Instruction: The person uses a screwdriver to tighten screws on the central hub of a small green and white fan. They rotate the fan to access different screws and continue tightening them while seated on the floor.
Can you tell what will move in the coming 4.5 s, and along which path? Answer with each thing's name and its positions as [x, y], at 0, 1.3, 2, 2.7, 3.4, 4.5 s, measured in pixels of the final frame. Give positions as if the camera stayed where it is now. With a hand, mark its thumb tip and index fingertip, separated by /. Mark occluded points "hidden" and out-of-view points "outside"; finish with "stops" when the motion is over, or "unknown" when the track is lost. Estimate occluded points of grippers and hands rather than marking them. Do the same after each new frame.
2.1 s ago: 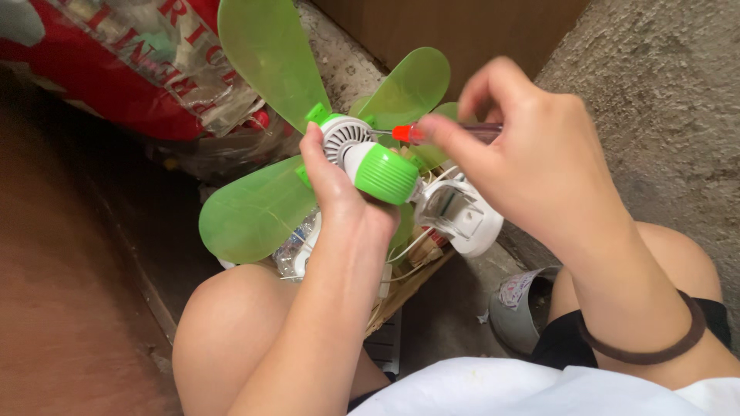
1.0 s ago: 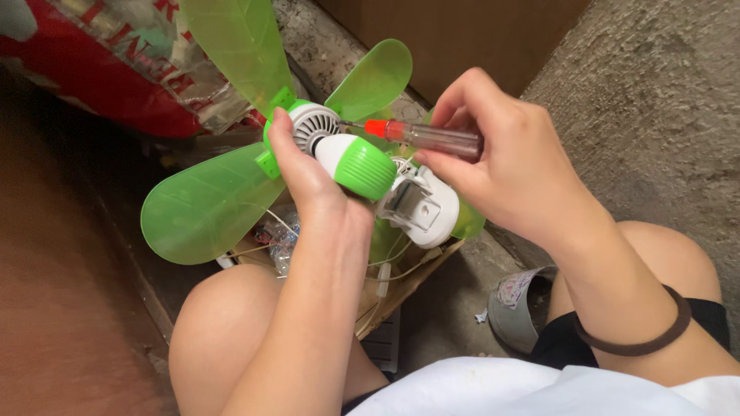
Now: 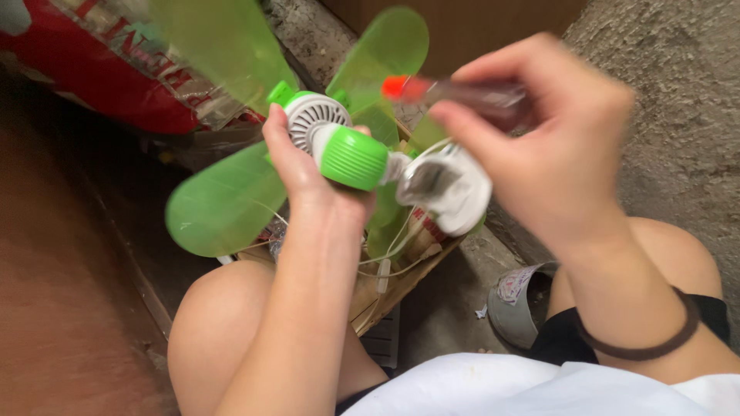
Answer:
green and white clip fan: [320, 125] [340, 129] [319, 124] [323, 121] [321, 125] [326, 127]
screwdriver with clear handle and red collar: [435, 92] [415, 110] [409, 115] [417, 108] [412, 104] [422, 116]
left hand: [268, 107]/[333, 108] [294, 122]/[359, 106] [272, 117]/[333, 91] [278, 113]/[327, 99] [277, 116]/[327, 99] [284, 114]/[331, 100]
right hand: [447, 107]/[470, 77] [413, 110]/[435, 91] [428, 116]/[440, 112] [452, 79]/[467, 82] [426, 120]/[441, 76] [436, 98]/[451, 101]

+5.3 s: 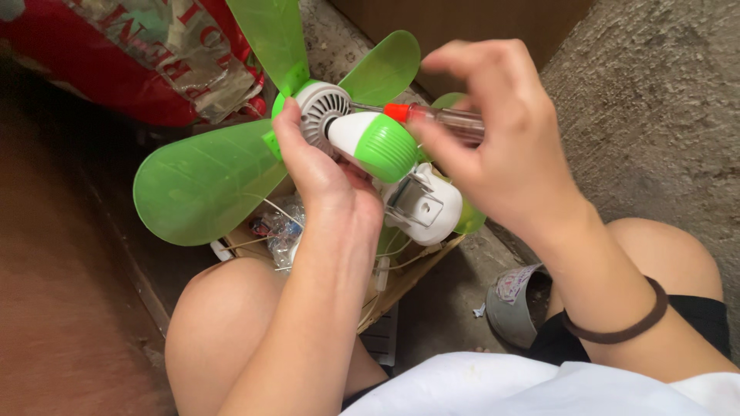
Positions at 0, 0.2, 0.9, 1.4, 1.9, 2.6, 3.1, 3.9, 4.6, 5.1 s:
green and white clip fan: [325, 118] [331, 118] [326, 113] [325, 113] [331, 115] [327, 120] [340, 116] [341, 118] [348, 121] [351, 124]
screwdriver with clear handle and red collar: [421, 116] [428, 123] [425, 117] [425, 110] [427, 114] [426, 115] [443, 111] [465, 89] [437, 109] [434, 113]
left hand: [282, 105]/[329, 93] [290, 105]/[334, 95] [281, 101]/[330, 87] [280, 98]/[332, 85] [287, 98]/[341, 88] [283, 111]/[340, 102] [288, 108]/[353, 96] [300, 126]/[360, 100] [303, 121]/[368, 99] [314, 123]/[369, 98]
right hand: [431, 118]/[439, 86] [447, 105]/[463, 114] [453, 95]/[461, 99] [443, 130]/[435, 119] [440, 104]/[463, 110] [439, 101]/[452, 101] [446, 122]/[466, 106] [470, 81]/[497, 64] [440, 109]/[463, 101] [427, 118]/[444, 97]

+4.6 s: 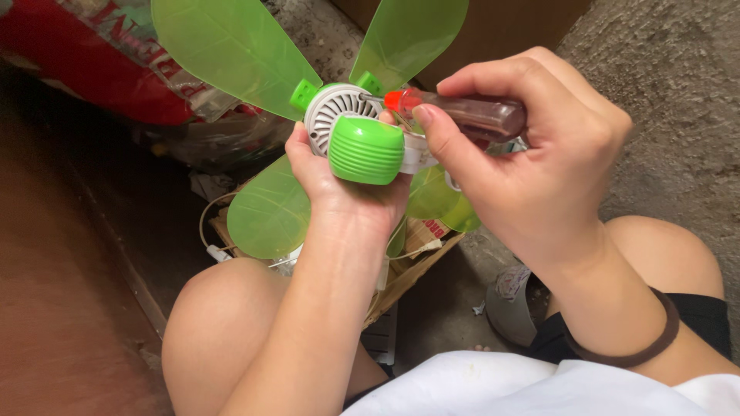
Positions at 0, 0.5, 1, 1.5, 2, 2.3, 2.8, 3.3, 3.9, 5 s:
green and white clip fan: [345, 121] [348, 124] [346, 124] [346, 124] [344, 130] [346, 95] [327, 85] [337, 108] [339, 121] [335, 126]
screwdriver with clear handle and red collar: [432, 107] [429, 112] [426, 114] [427, 113] [442, 92] [471, 73] [451, 89] [439, 105] [429, 101] [457, 84]
left hand: [299, 122]/[364, 99] [311, 123]/[365, 98] [300, 123]/[366, 102] [299, 121]/[364, 102] [294, 139]/[355, 110] [303, 96]/[351, 96] [278, 95]/[337, 91] [273, 95]/[352, 91] [284, 121]/[355, 97] [290, 143]/[352, 97]
right hand: [436, 108]/[459, 99] [423, 117]/[440, 96] [411, 117]/[436, 102] [425, 120]/[440, 89] [445, 91]/[473, 53] [478, 62]/[511, 38] [447, 103]/[463, 81] [448, 92]/[475, 90] [441, 94]/[481, 76] [471, 70]/[505, 65]

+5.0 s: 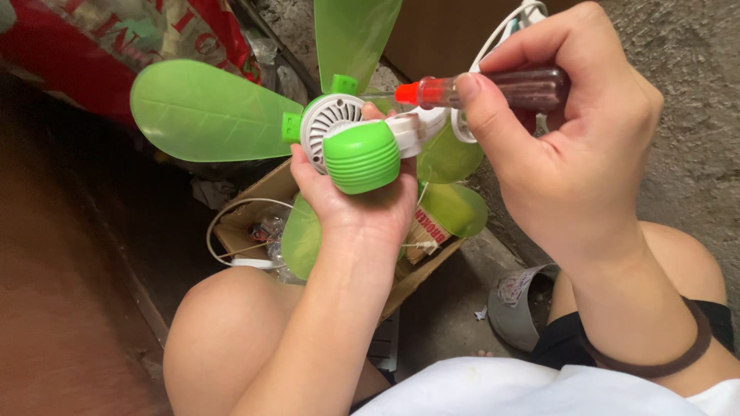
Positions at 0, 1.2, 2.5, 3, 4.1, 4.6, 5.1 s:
green and white clip fan: [338, 132] [352, 128] [360, 138] [362, 144] [385, 147] [412, 128] [421, 172]
screwdriver with clear handle and red collar: [458, 91] [437, 111] [438, 112] [433, 109] [445, 108] [528, 72] [509, 104]
left hand: [292, 149]/[354, 103] [300, 137]/[373, 104] [316, 149]/[368, 111] [322, 160]/[377, 113] [343, 157]/[402, 125] [386, 114]/[457, 180] [390, 138]/[375, 190]
right hand: [472, 78]/[505, 73] [452, 105]/[477, 106] [446, 103]/[474, 93] [443, 125]/[461, 90] [426, 113]/[458, 89] [491, 79]/[534, 52] [488, 100]/[530, 75]

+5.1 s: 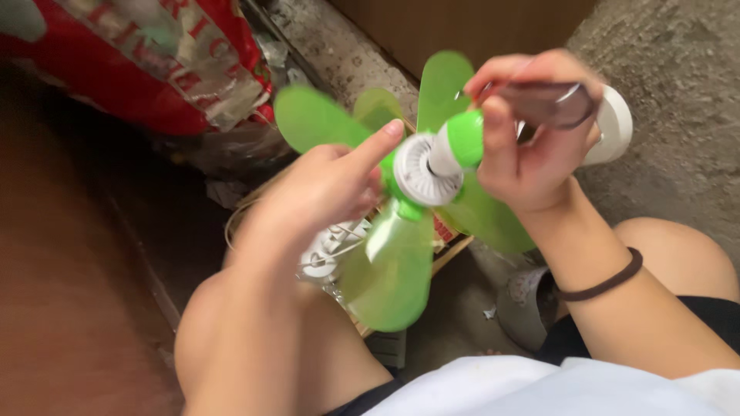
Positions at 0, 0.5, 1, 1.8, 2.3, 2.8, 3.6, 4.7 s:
green and white clip fan: [425, 169] [430, 161] [433, 163] [441, 177] [418, 161] [336, 134] [323, 137] [425, 160]
screwdriver with clear handle and red collar: [516, 99] [595, 67] [603, 41] [584, 58] [655, 20] [582, 48] [480, 120] [592, 64]
left hand: [395, 134]/[379, 186] [454, 183]/[411, 119] [450, 213]/[410, 113] [456, 229]/[422, 123] [439, 208]/[388, 122] [309, 137]/[353, 103] [295, 140]/[335, 114] [418, 178]/[439, 152]
right hand: [495, 96]/[537, 70] [574, 80]/[628, 38] [702, 32]/[686, 19] [700, 30]/[620, 57] outside/[696, 11] [632, 5]/[603, 38] [500, 111]/[500, 81] [678, 34]/[612, 68]

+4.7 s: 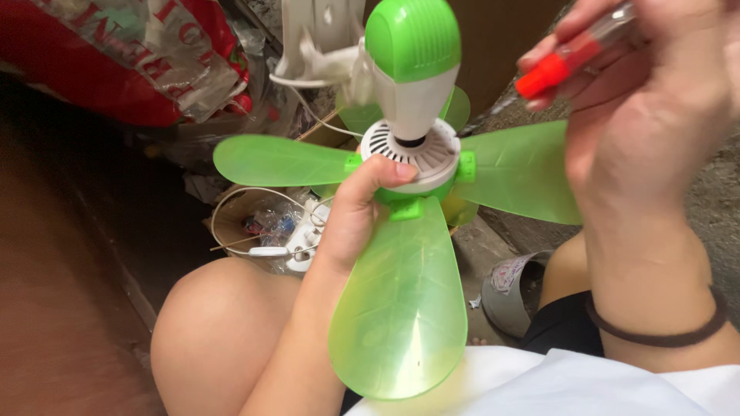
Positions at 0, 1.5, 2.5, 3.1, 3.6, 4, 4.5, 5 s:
green and white clip fan: [410, 156] [413, 167] [408, 168] [406, 174] [404, 169] [408, 166] [412, 168] [421, 178]
screwdriver with clear handle and red collar: [573, 55] [559, 84] [520, 80] [501, 77] [512, 72] [528, 74] [530, 78] [522, 85]
left hand: [403, 174]/[424, 147] [400, 193]/[420, 157] [402, 188]/[418, 156] [406, 191]/[405, 157] [399, 185]/[413, 148] [399, 188]/[421, 149] [403, 194]/[408, 142] [417, 207]/[422, 157]
right hand: [656, 24]/[593, 59] [595, 56]/[603, 32] [518, 59]/[534, 33] [487, 72]/[492, 41] [493, 79]/outside [535, 62]/outside [540, 63]/outside [508, 98]/outside

